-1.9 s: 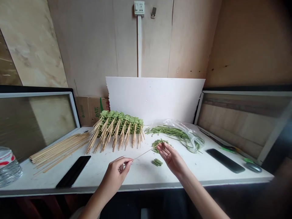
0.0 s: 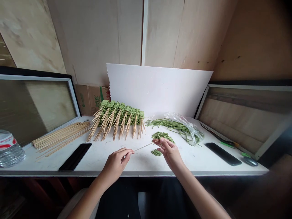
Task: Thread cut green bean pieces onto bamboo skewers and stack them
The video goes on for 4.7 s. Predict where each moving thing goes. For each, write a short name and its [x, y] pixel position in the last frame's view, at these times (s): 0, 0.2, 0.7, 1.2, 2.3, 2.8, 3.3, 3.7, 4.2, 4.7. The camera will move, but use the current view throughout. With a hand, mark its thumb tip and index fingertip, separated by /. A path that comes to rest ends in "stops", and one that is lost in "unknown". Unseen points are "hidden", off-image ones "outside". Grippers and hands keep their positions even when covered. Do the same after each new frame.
bamboo skewer: [142, 147] [141, 147] [141, 148] [142, 148] [140, 147] [140, 148] [140, 150] [142, 153] [139, 143] [140, 144]
cut green bean piece: [156, 141] [157, 140] [156, 141] [153, 141] [155, 141] [155, 141] [151, 142] [146, 147] [138, 141] [139, 144]
left hand: [131, 153]/[135, 154] [131, 153]/[133, 152] [127, 154]/[131, 156] [131, 153]/[134, 157] [128, 153]/[130, 155] [128, 153]/[130, 155] [131, 154]/[133, 158] [132, 158]/[135, 162] [128, 151]/[130, 155] [129, 152]/[130, 158]
right hand: [161, 139]/[158, 139] [163, 137]/[160, 138] [162, 139]/[160, 139] [155, 145]/[154, 142] [163, 138]/[161, 137] [161, 140]/[158, 140] [153, 146]/[150, 146] [148, 150]/[146, 151] [156, 146]/[156, 145] [157, 148]/[158, 148]

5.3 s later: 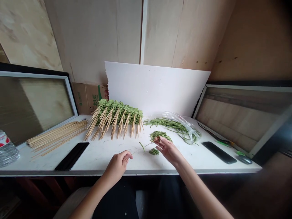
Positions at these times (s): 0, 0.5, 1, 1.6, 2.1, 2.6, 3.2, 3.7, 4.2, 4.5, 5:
cut green bean piece: [158, 140] [157, 140] [157, 139] [157, 142] [148, 143] [156, 140] [156, 140] [157, 140] stops
left hand: [130, 154]/[131, 160] [129, 154]/[131, 160] [128, 153]/[130, 159] [127, 155]/[131, 159] [129, 154]/[132, 158] [127, 153]/[130, 157] [127, 153]/[130, 157] [125, 155]/[130, 158] [126, 155]/[130, 158] [125, 156]/[130, 158] [129, 153]/[129, 155]
right hand: [162, 137]/[158, 138] [161, 138]/[157, 139] [159, 138]/[157, 138] [158, 140]/[155, 140] [149, 146]/[148, 144] [160, 138]/[158, 136] [160, 139]/[158, 139] stops

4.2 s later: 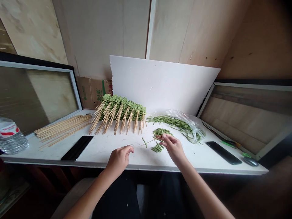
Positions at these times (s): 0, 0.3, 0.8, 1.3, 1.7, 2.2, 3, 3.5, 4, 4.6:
cut green bean piece: [162, 137] [161, 137] [163, 138] [158, 139] [155, 137] [159, 136] [158, 137] [159, 140] [162, 136] [163, 135]
right hand: [164, 136]/[161, 136] [163, 137]/[160, 137] [163, 136]/[161, 136] [158, 139]/[157, 140] [156, 140]/[156, 137] [163, 136]/[160, 134] [160, 137]/[159, 135] [160, 138]/[159, 137] [162, 137]/[163, 133] [163, 137]/[163, 133]

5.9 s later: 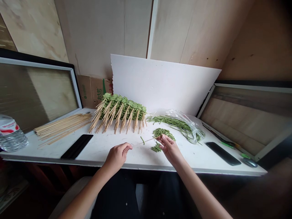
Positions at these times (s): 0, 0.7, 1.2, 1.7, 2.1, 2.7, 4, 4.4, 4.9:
cut green bean piece: [161, 137] [160, 137] [159, 138] [150, 141] [147, 141] [141, 138] [145, 141] stops
cut green bean piece: hidden hidden hidden hidden hidden [159, 149] [160, 138] stops
right hand: [163, 136]/[161, 137] [162, 136]/[160, 137] [160, 138]/[158, 137] [152, 143]/[151, 145] [151, 144]/[149, 143] [159, 149]/[159, 150] [164, 137]/[162, 137] stops

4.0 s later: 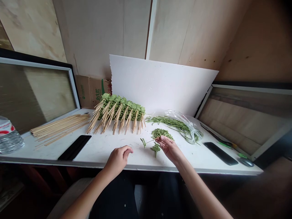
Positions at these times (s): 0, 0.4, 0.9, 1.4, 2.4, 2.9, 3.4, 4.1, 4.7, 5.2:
cut green bean piece: [159, 139] [159, 139] [159, 139] [158, 140] [165, 135] [160, 137] [160, 138] [162, 137] [158, 138] [149, 142]
right hand: [162, 137]/[160, 137] [161, 138]/[160, 138] [162, 137]/[159, 137] [159, 138]/[158, 138] [167, 135]/[165, 134] [164, 136]/[162, 137] [164, 135]/[162, 136] [163, 136]/[161, 136] [160, 138]/[157, 138] [150, 144]/[149, 144]

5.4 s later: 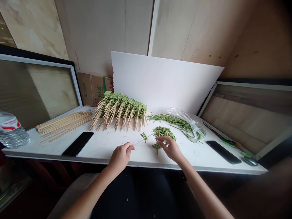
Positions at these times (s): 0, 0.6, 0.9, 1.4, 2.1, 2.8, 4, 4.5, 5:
bamboo skewer: [143, 139] [143, 137] [145, 141] [146, 142] [145, 143] [146, 145] [143, 141] [141, 136] [142, 137]
cut green bean piece: hidden [159, 141] [162, 135] [162, 137] [162, 137] [151, 142] [161, 136] [163, 132] [163, 129]
right hand: [157, 141]/[155, 139] [160, 140]/[159, 139] [167, 134]/[164, 134] [165, 135]/[163, 135] [163, 136]/[162, 136] [153, 143]/[153, 144] [162, 136]/[161, 135] [164, 130]/[165, 133] [162, 129]/[162, 131]

